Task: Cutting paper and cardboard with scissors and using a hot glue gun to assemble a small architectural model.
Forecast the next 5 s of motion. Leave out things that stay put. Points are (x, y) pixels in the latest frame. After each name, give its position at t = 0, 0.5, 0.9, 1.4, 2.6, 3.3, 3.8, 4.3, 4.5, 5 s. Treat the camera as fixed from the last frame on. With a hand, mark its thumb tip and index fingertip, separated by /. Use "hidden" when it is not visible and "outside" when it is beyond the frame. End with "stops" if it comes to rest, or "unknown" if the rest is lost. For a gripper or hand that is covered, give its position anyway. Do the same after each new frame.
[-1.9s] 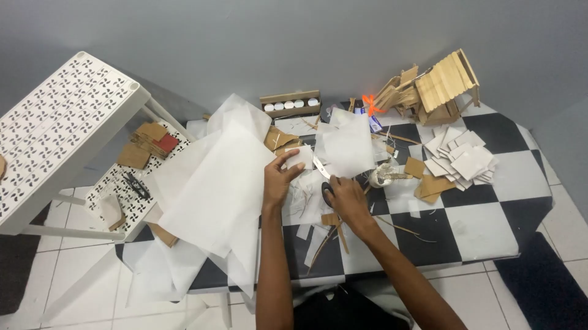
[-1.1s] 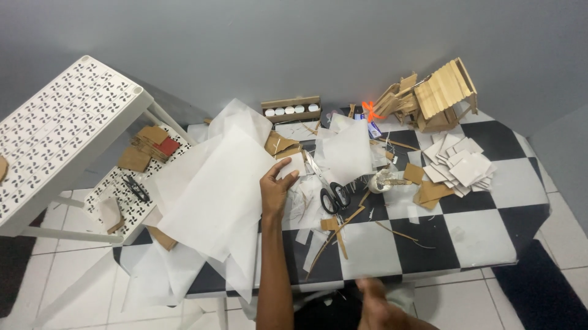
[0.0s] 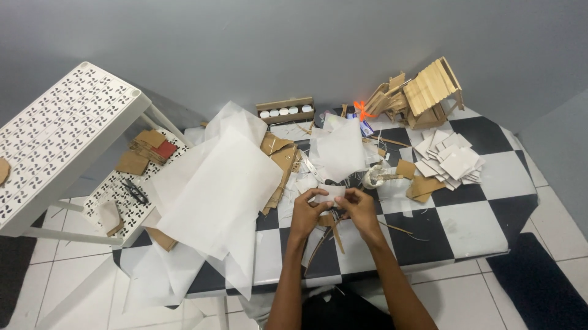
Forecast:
small cardboard square with white paper face: (331, 194) (316, 174) (320, 125) (327, 149) (305, 136) (303, 139) (305, 140) (309, 139) stops
small white glue jar: (373, 178) (375, 180) (381, 168) (335, 167) (307, 169) stops
glue-covered applicator stick: (390, 177) (390, 177) (399, 169) (348, 161) (326, 184) (325, 186) (322, 187) (324, 186) stops
left hand: (333, 203)/(328, 192) (323, 181)/(319, 168) (330, 131)/(327, 121) (318, 158)/(320, 147) (300, 156)/(299, 134) (299, 158)/(299, 138) (300, 158)/(302, 138) stops
right hand: (336, 198)/(339, 194) (364, 191)/(386, 184) (361, 175)/(379, 174) (331, 185)/(341, 166) (330, 188)/(333, 194) (330, 191)/(330, 197) (324, 191)/(326, 199) (326, 188)/(326, 197) (327, 186)/(326, 196) (327, 180)/(324, 192)

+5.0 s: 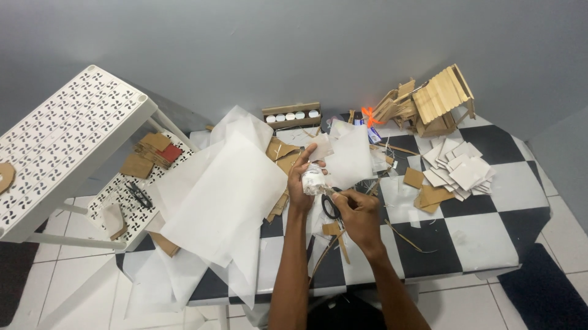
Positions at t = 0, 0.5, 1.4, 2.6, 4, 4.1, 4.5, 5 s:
small cardboard square with white paper face: (320, 147) (323, 147) (312, 150) (305, 82) (307, 170) (308, 169) (316, 170) (316, 173)
small white glue jar: (313, 181) (315, 181) (315, 177) (387, 190) stops
glue-covered applicator stick: (332, 192) (328, 195) (352, 174) (421, 166) (345, 170) (345, 169) (353, 166) (351, 169)
left hand: (307, 167)/(313, 145) (309, 167)/(317, 146) (302, 165)/(305, 150) (310, 97)/(305, 83) (315, 180)/(305, 169) (317, 181)/(306, 170) (324, 179)/(313, 166) (324, 178)/(312, 162)
right hand: (335, 191)/(332, 202) (331, 196)/(331, 208) (363, 188)/(359, 194) (442, 183)/(431, 188) (362, 178)/(361, 168) (361, 177)/(360, 168) (368, 175)/(368, 167) (366, 176)/(366, 168)

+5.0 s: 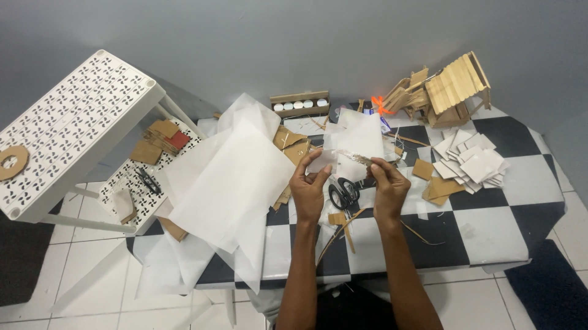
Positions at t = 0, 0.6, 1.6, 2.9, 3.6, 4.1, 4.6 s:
glue-covered applicator stick: (358, 159) (359, 157) (357, 172) (353, 174) (357, 172) (363, 170) (351, 176)
left hand: (330, 168)/(318, 151) (332, 168)/(320, 151) (319, 165)/(313, 162) (317, 164)/(309, 165) (320, 166)/(310, 170) (323, 163)/(311, 165) (321, 165)/(309, 163)
right hand: (373, 166)/(373, 158) (373, 166)/(373, 158) (374, 178)/(365, 179) (364, 181)/(366, 173) (369, 180)/(371, 172) (375, 179)/(376, 171) (372, 181)/(364, 180)

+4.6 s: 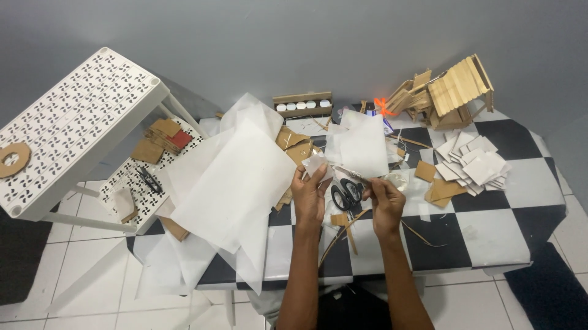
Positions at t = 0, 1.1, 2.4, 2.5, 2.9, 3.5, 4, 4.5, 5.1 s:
small cardboard square with white paper face: (317, 166) (318, 163) (319, 165) (319, 165) (319, 167) (325, 174) (331, 175) (329, 173) (336, 177)
glue-covered applicator stick: (355, 176) (361, 178) (357, 175) (358, 173) (366, 168) (365, 174) (362, 174) (370, 172) (362, 173)
left hand: (325, 165)/(313, 163) (325, 162)/(316, 157) (327, 163)/(317, 157) (327, 163)/(318, 157) (324, 162)/(317, 157) (331, 170)/(318, 166) (336, 169)/(324, 166) (332, 167)/(319, 165) (338, 172)/(324, 170)
right hand: (376, 181)/(368, 181) (380, 181)/(373, 184) (365, 181)/(367, 173) (367, 180)/(368, 172) (383, 178)/(379, 173) (381, 181)/(378, 175) (374, 181)/(374, 175) (387, 181)/(384, 177) (379, 176)/(374, 180)

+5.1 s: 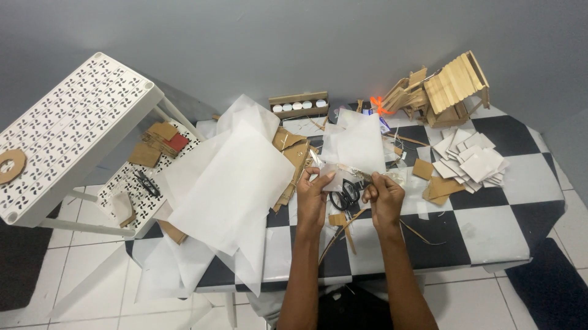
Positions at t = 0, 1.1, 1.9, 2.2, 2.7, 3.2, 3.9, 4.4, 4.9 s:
small cardboard square with white paper face: (332, 177) (326, 170) (327, 115) (321, 135) (327, 170) (338, 173) (347, 179) stops
glue-covered applicator stick: (358, 172) (402, 178) (406, 182) stops
small piece of translucent white paper: hidden hidden (365, 197) (364, 194) (359, 173) (344, 171) (352, 176) stops
left hand: (334, 172)/(320, 170) (322, 168)/(315, 166) (321, 119)/(316, 114) (316, 137)/(312, 134) (322, 169)/(318, 166) (331, 171)/(328, 168) (338, 174)/(336, 171) (350, 178)/(344, 171) (350, 178)/(344, 172)
right hand: (375, 175)/(370, 180) (410, 174)/(407, 178) (368, 208)/(359, 194) (368, 205)/(362, 204) (364, 183)/(358, 181) (352, 184)/(350, 172) (353, 181)/(365, 158) stops

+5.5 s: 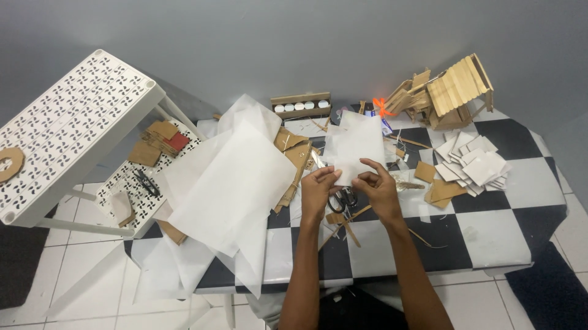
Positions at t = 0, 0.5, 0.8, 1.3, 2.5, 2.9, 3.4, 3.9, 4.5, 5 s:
black-handled scissors: (339, 195) (339, 195) (339, 195) (339, 195) (339, 195) (339, 195) (339, 195) (321, 180) (327, 185) (354, 195)
small cardboard square with white paper face: (346, 173) (345, 171) (345, 171) (346, 170) (342, 174) (326, 171) (313, 158) (294, 134) (310, 110) (327, 147)
small piece of translucent white paper: (348, 171) (347, 169) (346, 169) (347, 169) (342, 173) (328, 169) hidden hidden hidden hidden
left hand: (340, 171)/(335, 167) (341, 173)/(330, 161) (339, 172)/(328, 167) (342, 174)/(335, 165) (340, 178)/(331, 162) (329, 172)/(327, 167) (293, 166)/(294, 157) (301, 141)/(299, 135) (314, 119)/(312, 114) (334, 156)/(329, 147)
right hand: (353, 181)/(360, 159) (352, 180)/(360, 159) (351, 180)/(359, 160) (352, 179)/(359, 158) (344, 170)/(345, 166) (340, 162)/(340, 164) (319, 166)/(321, 167) (334, 195)/(338, 181) (336, 204)/(344, 191) (346, 222)/(350, 193)

